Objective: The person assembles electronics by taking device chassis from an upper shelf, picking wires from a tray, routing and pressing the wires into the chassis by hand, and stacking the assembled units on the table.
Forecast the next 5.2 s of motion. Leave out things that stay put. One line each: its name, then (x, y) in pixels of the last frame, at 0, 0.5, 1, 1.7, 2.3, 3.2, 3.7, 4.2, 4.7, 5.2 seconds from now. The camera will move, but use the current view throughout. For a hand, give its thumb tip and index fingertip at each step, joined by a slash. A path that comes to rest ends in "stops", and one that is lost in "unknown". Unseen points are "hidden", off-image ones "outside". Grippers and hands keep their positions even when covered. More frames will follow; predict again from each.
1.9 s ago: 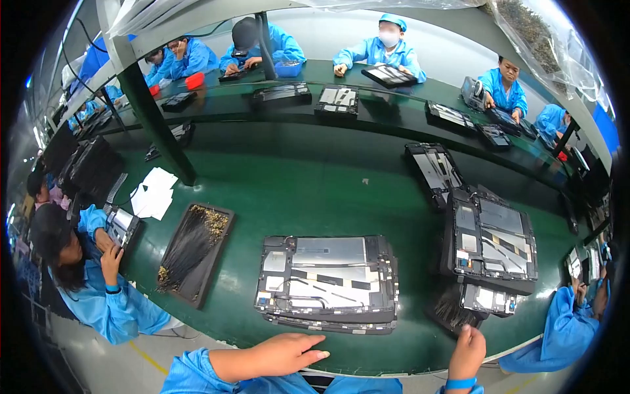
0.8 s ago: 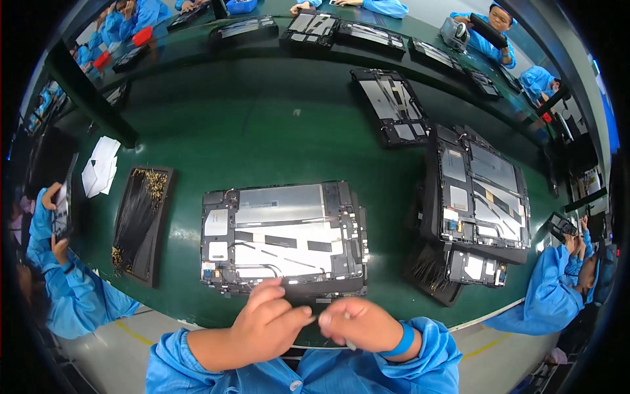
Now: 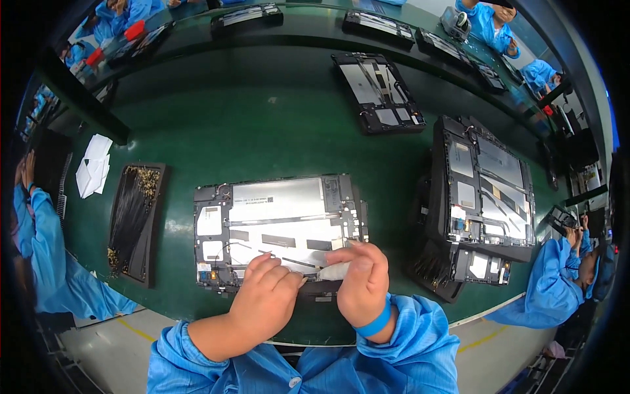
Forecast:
black and silver device chassis on foam pad: (279, 230) (279, 230) (279, 230) (229, 171) (111, 111) stops
black and silver device chassis on foam pad: (378, 92) (378, 92) (378, 92) (378, 92) (326, 88) (243, 156) (272, 254) (279, 232) stops
white pointed pressing tool: (333, 272) (331, 277) (287, 265) (323, 259) (353, 142) (258, 283) hidden hidden hidden hidden
thin gray wire: (305, 276) (305, 277) (254, 251) hidden hidden hidden hidden hidden hidden hidden
thin black wire with gold tips: hidden hidden hidden hidden hidden hidden hidden (144, 216) (181, 256) (242, 317)
left hand: (296, 285)/(298, 278) (295, 287)/(298, 280) (284, 287)/(288, 274) (143, 189)/(157, 183) (192, 207)/(195, 203) (207, 200)/(210, 186) (208, 255)/(217, 225) (142, 219)/(141, 220) (171, 258)/(173, 256) (228, 318)/(230, 309)
right hand: (352, 260)/(354, 243) (352, 269)/(347, 253) (295, 273)/(298, 264) (300, 196)/(294, 200) (367, 98)/(367, 110) (259, 222)/(243, 231) (234, 361)/(236, 341) (263, 331)/(265, 319) (264, 302)/(267, 296) (280, 325)/(278, 319)

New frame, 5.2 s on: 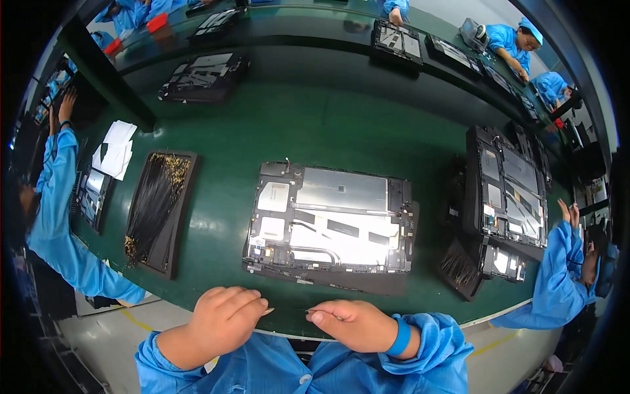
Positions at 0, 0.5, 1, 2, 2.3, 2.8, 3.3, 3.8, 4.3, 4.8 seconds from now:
white pointed pressing tool: hidden (346, 336) (335, 263) (321, 254) (324, 252) (324, 250) (325, 255) hidden hidden hidden
thin black wire with gold tips: (276, 310) (307, 307) (255, 268) (273, 270) (254, 265) (277, 269) (277, 269) (293, 248) hidden hidden
left hand: (259, 311)/(265, 302) (293, 306)/(300, 296) (289, 274)/(293, 264) (269, 282)/(260, 270) (235, 256)/(238, 257) (275, 297)/(265, 274) (278, 286)/(282, 286) (281, 281)/(285, 282) (257, 273)/(261, 273) (280, 283)/(280, 283)
right hand: (315, 319)/(310, 313) (315, 308)/(310, 313) (356, 250)/(357, 224) (334, 223)/(330, 222) (343, 220)/(334, 218) (344, 216)/(333, 212) (339, 217)/(332, 209) (293, 248)/(293, 232) (360, 241)/(362, 236) (456, 272)/(459, 280)

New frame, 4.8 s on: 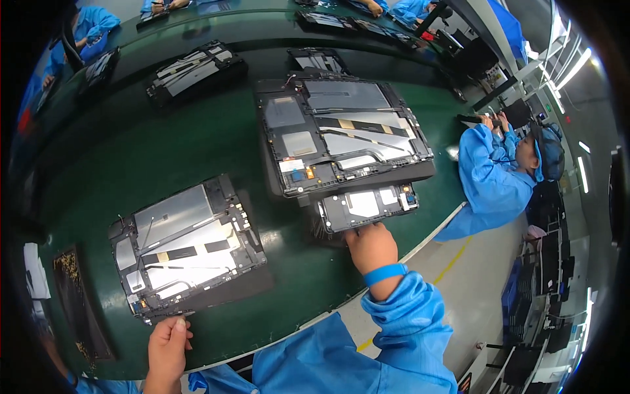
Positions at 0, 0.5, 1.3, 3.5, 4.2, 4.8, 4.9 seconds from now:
black and silver device chassis on foam pad: (187, 248) (187, 248) (187, 248) (187, 248) (117, 219) (69, 189) (81, 182)
black and silver device chassis on foam pad: (195, 73) (195, 73) (195, 73) (195, 73) (195, 73) (132, 119) (126, 125)
white pointed pressing tool: hidden hidden hidden (285, 257) (226, 187) (194, 143) (184, 151)
thin gray wire: (346, 236) (345, 292) (247, 337) (152, 239) hidden hidden hidden
left hand: (180, 321)/(184, 320) (200, 341)/(189, 326) (232, 342)/(235, 330) (127, 281)/(124, 278) (74, 276)/(84, 267) (45, 240)/(51, 236) (51, 232)/(58, 229)
right hand: (348, 227)/(358, 232) (348, 281)/(347, 284) (251, 342)/(256, 343) (276, 240)/(274, 232) (218, 190)/(230, 182) (171, 105)/(179, 125) (159, 119)/(169, 137)

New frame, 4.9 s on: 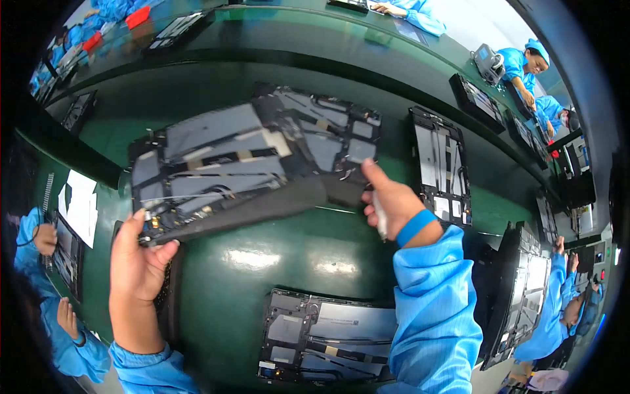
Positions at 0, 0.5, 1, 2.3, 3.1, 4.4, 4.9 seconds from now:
black and silver device chassis on foam pad: (222, 172) (204, 159) (111, 305) stops
black and silver device chassis on foam pad: (320, 136) (421, 187) (306, 255) (267, 344) (348, 331) (343, 318) (343, 318)
black and silver device chassis on foam pad: (440, 165) (440, 165) (440, 165) (494, 302) (525, 307) stops
white pointed pressing tool: (380, 217) (426, 290) (316, 390) outside hidden hidden hidden
thin gray wire: hidden hidden hidden hidden (453, 345) outside (422, 367)
left hand: (139, 211)/(151, 208) (117, 192)/(130, 188) (226, 267)/(252, 249) (210, 368)/(215, 308) (322, 295)/(323, 271) outside outside/(362, 391)
right hand: (368, 160)/(362, 182) (456, 234)/(434, 228) (309, 339)/(297, 338) (525, 371)/(505, 361) (458, 349)/(459, 348) outside (428, 372)/(427, 369)

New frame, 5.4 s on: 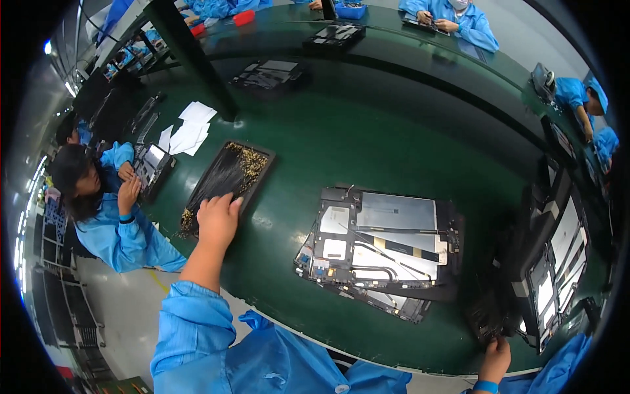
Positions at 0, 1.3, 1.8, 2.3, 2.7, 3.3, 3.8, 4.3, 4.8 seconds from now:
white pointed pressing tool: hidden hidden (395, 315) (387, 279) (380, 279) (381, 273) (383, 269) (380, 277) (401, 286)
thin black wire with gold tips: (226, 195) (348, 324) (352, 287) (350, 283) (350, 283) (344, 274) (298, 266) (328, 279) (338, 259)
left hand: (235, 201)/(228, 193) (333, 325)/(347, 314) (342, 295)/(352, 284) (339, 288)/(346, 279) (341, 289)/(346, 279) (338, 293)/(345, 280) (286, 259)/(293, 265) (336, 306)/(339, 304) (333, 289)/(340, 294)
right hand: (495, 339)/(498, 337) (354, 322)/(351, 327) (397, 276)/(386, 282) (407, 271)/(407, 255) (399, 275)/(398, 260) (354, 283)/(356, 280) (404, 242)/(394, 240) (391, 239)/(385, 230) (342, 257)/(345, 247)

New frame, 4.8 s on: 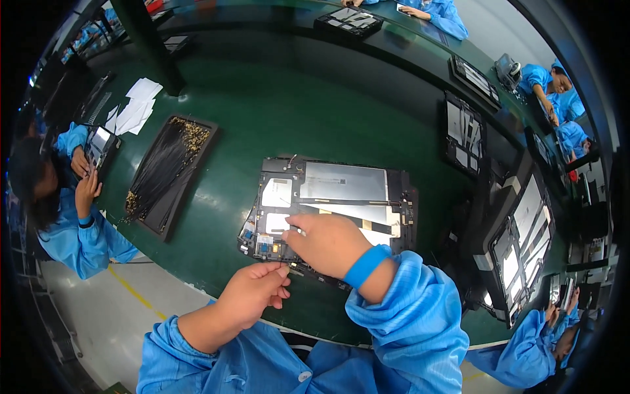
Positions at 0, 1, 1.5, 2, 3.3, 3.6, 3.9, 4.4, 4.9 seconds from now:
black and silver device chassis on foam pad: (333, 215) (328, 196) (256, 56) stops
black and silver device chassis on foam pad: (464, 133) (464, 133) (464, 133) (434, 101) (322, 218) stops
white pointed pressing tool: (355, 261) (403, 278) (371, 151) (428, 160) hidden (304, 315) (305, 315) (313, 292) (322, 266)
thin black wire with gold tips: hidden hidden hidden hidden (175, 161) (185, 156) (206, 177) (279, 295) (283, 256)
left hand: (284, 267)/(292, 272) (223, 176)/(230, 173) (228, 152)/(228, 151) (237, 158)/(236, 154) (186, 162)/(182, 164) (188, 159)/(186, 163) (204, 183)/(197, 177) (266, 290)/(274, 281) (278, 261)/(282, 250)
right hand: (291, 232)/(294, 222) (401, 223)/(382, 242) (398, 113)/(395, 122) (450, 140)/(436, 144) (289, 296)/(289, 291) (295, 272)/(292, 273) (287, 269)/(282, 265) (289, 285)/(282, 293) (348, 238)/(346, 225)

